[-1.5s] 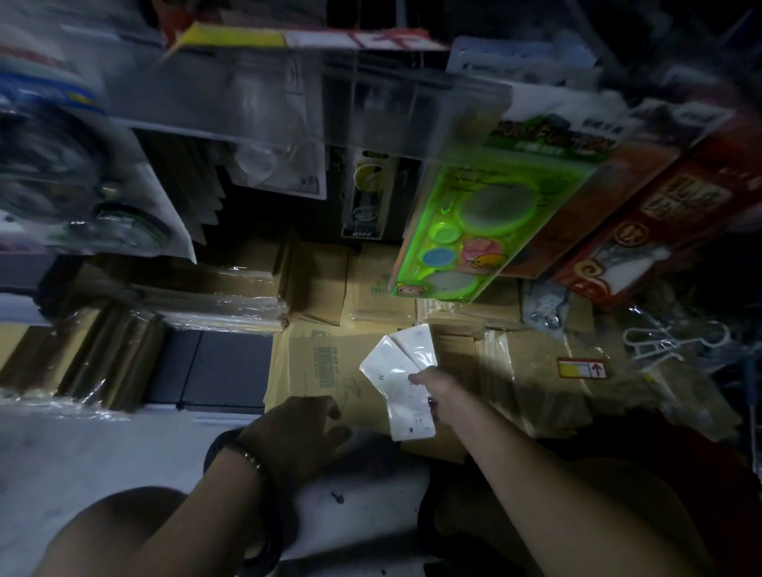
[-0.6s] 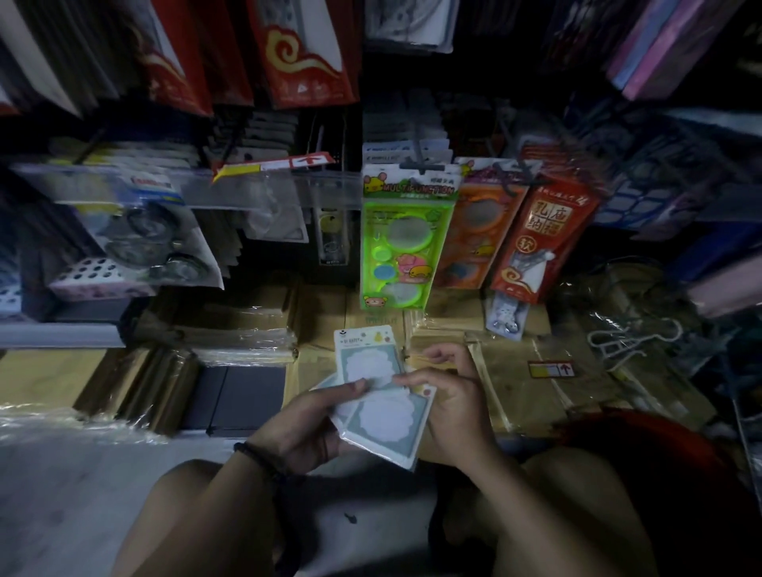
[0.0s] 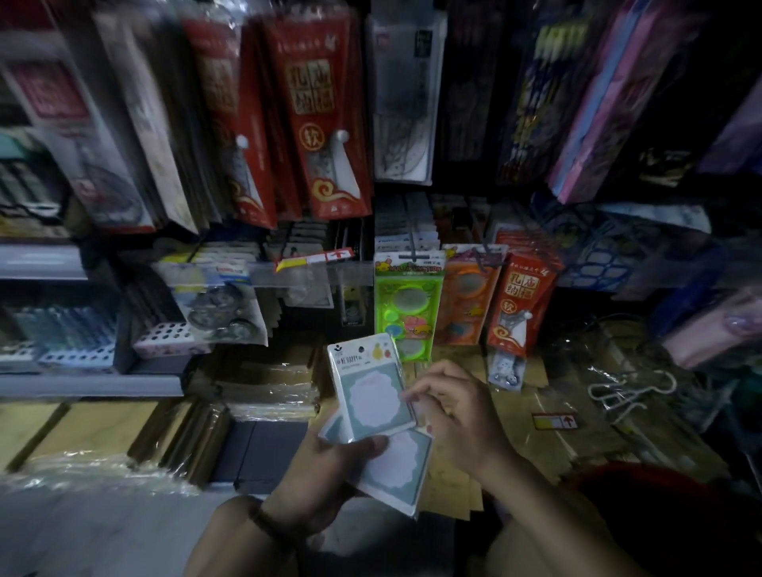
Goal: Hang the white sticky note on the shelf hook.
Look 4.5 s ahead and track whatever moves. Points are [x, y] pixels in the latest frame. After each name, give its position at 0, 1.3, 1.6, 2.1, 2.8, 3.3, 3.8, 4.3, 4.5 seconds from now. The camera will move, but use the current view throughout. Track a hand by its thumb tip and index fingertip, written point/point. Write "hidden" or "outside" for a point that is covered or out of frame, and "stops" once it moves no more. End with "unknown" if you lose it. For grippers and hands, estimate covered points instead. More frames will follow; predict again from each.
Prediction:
teal-bordered white sticky note pack: [371, 388] hidden hidden hidden outside hidden hidden hidden hidden
teal-bordered white sticky note pack: [393, 469] outside outside outside outside outside outside outside outside
teal-bordered white sticky note pack: [336, 433] outside outside outside outside outside outside outside outside
left hand: [386, 450]/[381, 404] outside outside outside outside outside outside outside outside
right hand: [413, 388]/[404, 389] outside outside outside outside outside outside outside outside

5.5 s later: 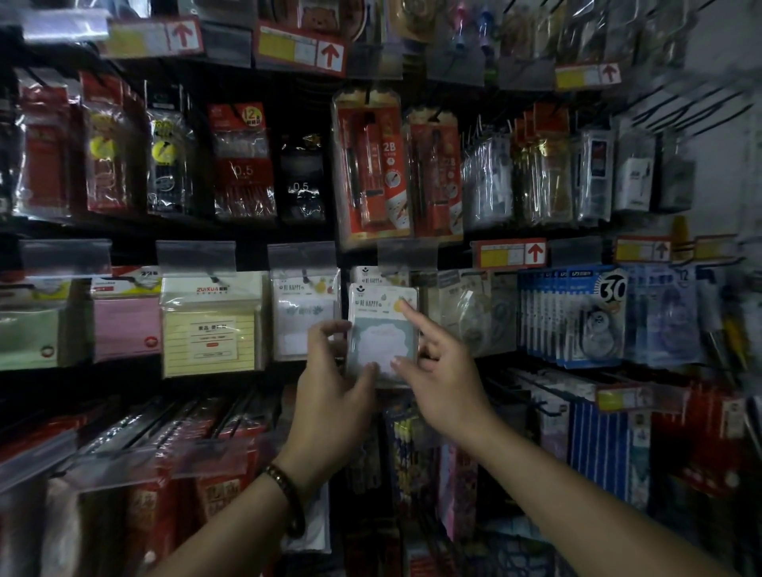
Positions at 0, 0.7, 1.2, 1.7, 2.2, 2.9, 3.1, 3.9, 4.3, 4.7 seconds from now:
teal-bordered white sticky note pack: [382, 335] [402, 306] [384, 304] [379, 303] [378, 296] [373, 300] stops
yellow lined sticky note pack: [213, 325] [213, 325] [213, 325] [213, 325] [213, 325] [213, 325] [213, 325] [220, 322] [239, 315] [240, 311]
left hand: [373, 362]/[353, 324] [399, 357]/[383, 298] [369, 381]/[362, 330] [360, 382]/[340, 314] [361, 374]/[336, 306] [359, 368]/[330, 307] [356, 369]/[331, 313] [145, 405]/[129, 364] [141, 399]/[133, 325] [175, 379]/[151, 302]
right hand: [396, 364]/[402, 301] [418, 320]/[412, 272] [384, 336]/[397, 271] [379, 351]/[379, 287] [368, 358]/[363, 299] [374, 347]/[359, 295] [374, 353]/[357, 298] [198, 405]/[173, 312] [225, 383]/[198, 307] [232, 387]/[201, 309]

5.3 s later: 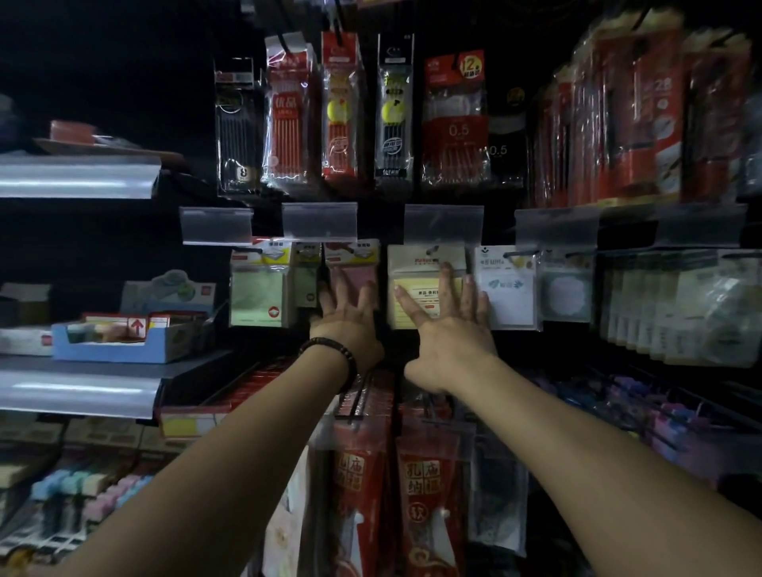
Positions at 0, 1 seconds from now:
green sticky note pack: [260, 287] [280, 280]
left hand: [373, 347]/[371, 282] [307, 342]/[303, 271]

